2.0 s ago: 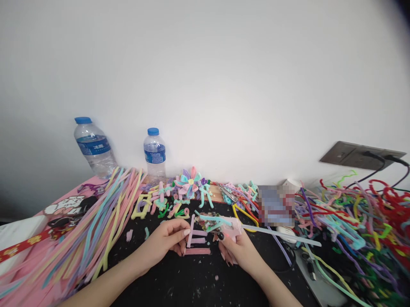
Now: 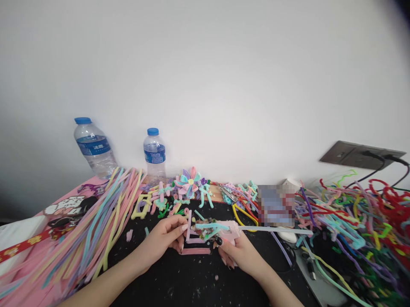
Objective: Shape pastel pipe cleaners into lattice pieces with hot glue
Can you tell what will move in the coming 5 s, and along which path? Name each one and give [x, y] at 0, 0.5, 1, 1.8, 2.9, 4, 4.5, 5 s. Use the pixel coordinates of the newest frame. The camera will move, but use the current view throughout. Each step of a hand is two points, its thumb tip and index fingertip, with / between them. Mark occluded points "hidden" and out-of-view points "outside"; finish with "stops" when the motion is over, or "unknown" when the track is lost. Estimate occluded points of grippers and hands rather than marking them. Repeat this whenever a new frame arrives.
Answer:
pink hot glue gun: [224, 229] [223, 231] [222, 231] [222, 232] [229, 225] [237, 219] [233, 213] [237, 218]
short lilac pipe cleaner: [189, 226] [189, 225] [188, 224] [188, 223] [191, 235] [192, 235] [189, 229] [188, 224]
left hand: [190, 223]/[188, 233] [190, 223]/[188, 233] [189, 222]/[188, 230] [189, 221]/[187, 231] [192, 230]/[188, 240] [193, 231]/[188, 243] [191, 227]/[187, 237] [189, 223]/[187, 233]
right hand: [217, 238]/[217, 245] [217, 239]/[217, 245] [216, 240]/[222, 252] [216, 243]/[220, 249] [222, 230]/[222, 241] [228, 223]/[228, 234] [247, 222]/[237, 205] [221, 226]/[215, 219]

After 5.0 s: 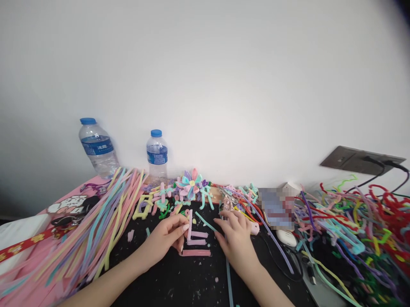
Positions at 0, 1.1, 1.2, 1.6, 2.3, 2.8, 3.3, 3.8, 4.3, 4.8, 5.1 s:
short lilac pipe cleaner: [190, 226] [195, 236] [196, 237] [196, 240] [200, 250] [200, 252] [199, 249] [197, 241] [198, 245] stops
short mint pipe cleaner: [207, 223] [211, 233] [211, 235] [213, 237] [213, 235] [210, 236] [213, 230] [206, 239] stops
left hand: [190, 225]/[188, 235] [195, 235]/[192, 247] [195, 236]/[193, 248] [195, 239]/[194, 251] [201, 248]/[199, 258] [203, 251]/[202, 259] [201, 247]/[198, 256] [198, 240]/[196, 250] [199, 243]/[198, 254] stops
right hand: [222, 228]/[216, 221] [206, 240]/[209, 247] [205, 243]/[208, 248] [206, 243]/[205, 245] [207, 241]/[209, 247] [208, 240]/[208, 248] [213, 235]/[214, 242] [206, 243]/[206, 253] [205, 245]/[202, 254] [206, 248]/[201, 254] [206, 249]/[201, 255]

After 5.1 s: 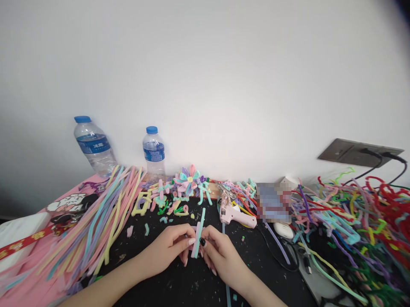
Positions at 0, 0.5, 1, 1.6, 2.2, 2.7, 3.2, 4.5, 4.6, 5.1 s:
short lilac pipe cleaner: [195, 240] [196, 240] [195, 241] [196, 241] [196, 242] [196, 252] [196, 245] [194, 239] [194, 240] [196, 232]
short mint pipe cleaner: [200, 233] [200, 233] [199, 234] [199, 235] [199, 236] [202, 244] [205, 239] [201, 238] [201, 238] [201, 233]
left hand: [197, 238]/[196, 249] [197, 240]/[196, 250] [198, 239]/[196, 250] [198, 240]/[197, 251] [198, 241]/[196, 253] [198, 247]/[195, 259] [197, 255]/[200, 246] [191, 244]/[203, 242] [191, 244]/[203, 237] [185, 231]/[194, 228]
right hand: [203, 242]/[199, 248] [203, 242]/[199, 249] [202, 242]/[199, 250] [201, 243]/[200, 251] [201, 242]/[200, 252] [206, 235]/[204, 237] [206, 233]/[206, 235] [209, 238]/[203, 233] [209, 238]/[203, 236] [210, 234]/[205, 235]

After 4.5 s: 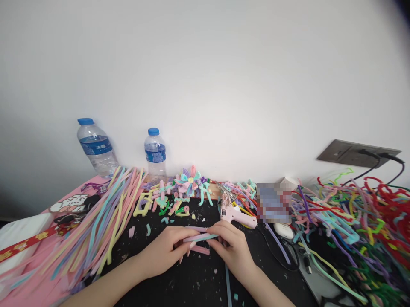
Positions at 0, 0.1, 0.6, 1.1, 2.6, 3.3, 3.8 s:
short lilac pipe cleaner: [195, 239] [195, 240] [197, 232] [197, 232] [196, 244] [197, 238] [198, 230]
left hand: [192, 244]/[204, 242] [192, 244]/[204, 237] [186, 231]/[195, 228] [186, 231]/[193, 231] [193, 243]/[196, 248] [189, 235]/[192, 240] [188, 231]/[190, 237]
right hand: [210, 238]/[204, 233] [210, 238]/[204, 236] [211, 234]/[206, 235] [210, 237]/[205, 235] [204, 245]/[199, 247] [210, 239]/[204, 240] [214, 233]/[207, 234]

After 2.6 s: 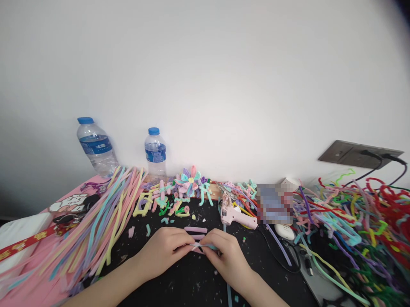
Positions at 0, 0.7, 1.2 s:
short lilac pipe cleaner: [197, 245] [197, 239] [198, 230]
short mint pipe cleaner: [202, 245] [201, 238] [201, 232]
left hand: [193, 244]/[197, 249] [189, 236]/[192, 241] [188, 232]/[190, 238]
right hand: [204, 246]/[199, 248] [211, 240]/[205, 241] [215, 234]/[207, 235]

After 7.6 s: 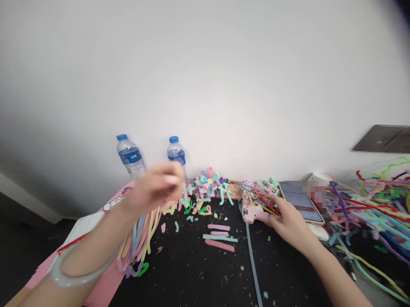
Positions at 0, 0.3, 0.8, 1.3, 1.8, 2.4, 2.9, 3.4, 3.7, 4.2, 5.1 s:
short lilac pipe cleaner: [217, 238] [220, 238] [219, 238] [219, 228] [218, 228] [213, 219] [210, 214] [206, 210] [205, 209] [204, 210] [206, 213]
short mint pipe cleaner: [220, 238] [223, 238] [222, 239] [221, 229] [221, 227] [219, 219] [217, 214] [212, 208] [209, 203] [208, 204] [208, 213]
red and yellow scissors: [262, 203] [262, 203] [265, 203] [266, 202] [263, 199] [265, 198] [265, 189] [258, 205] [252, 213] [243, 224] [236, 228]
long lavender pipe cleaner: hidden hidden hidden hidden hidden [279, 193] [281, 185] [272, 193] [304, 248] [279, 226] [279, 226]
left hand: [193, 186]/[198, 195] [218, 235]/[219, 233] [213, 236]/[213, 236] [212, 226]/[213, 228] [213, 224]/[215, 228] [210, 220]/[214, 216] [209, 217]/[215, 212] [206, 212]/[210, 209] [204, 208]/[204, 206] [203, 210]/[204, 206] [206, 216]/[209, 213]
right hand: [273, 213]/[265, 197] [271, 211]/[263, 201] [273, 206]/[269, 201] [274, 210]/[269, 207] [277, 212]/[273, 211] [281, 206]/[277, 201] [279, 203]/[277, 195] [261, 214]/[263, 210] [254, 221]/[257, 218] [246, 234]/[247, 231] [243, 239]/[244, 235]

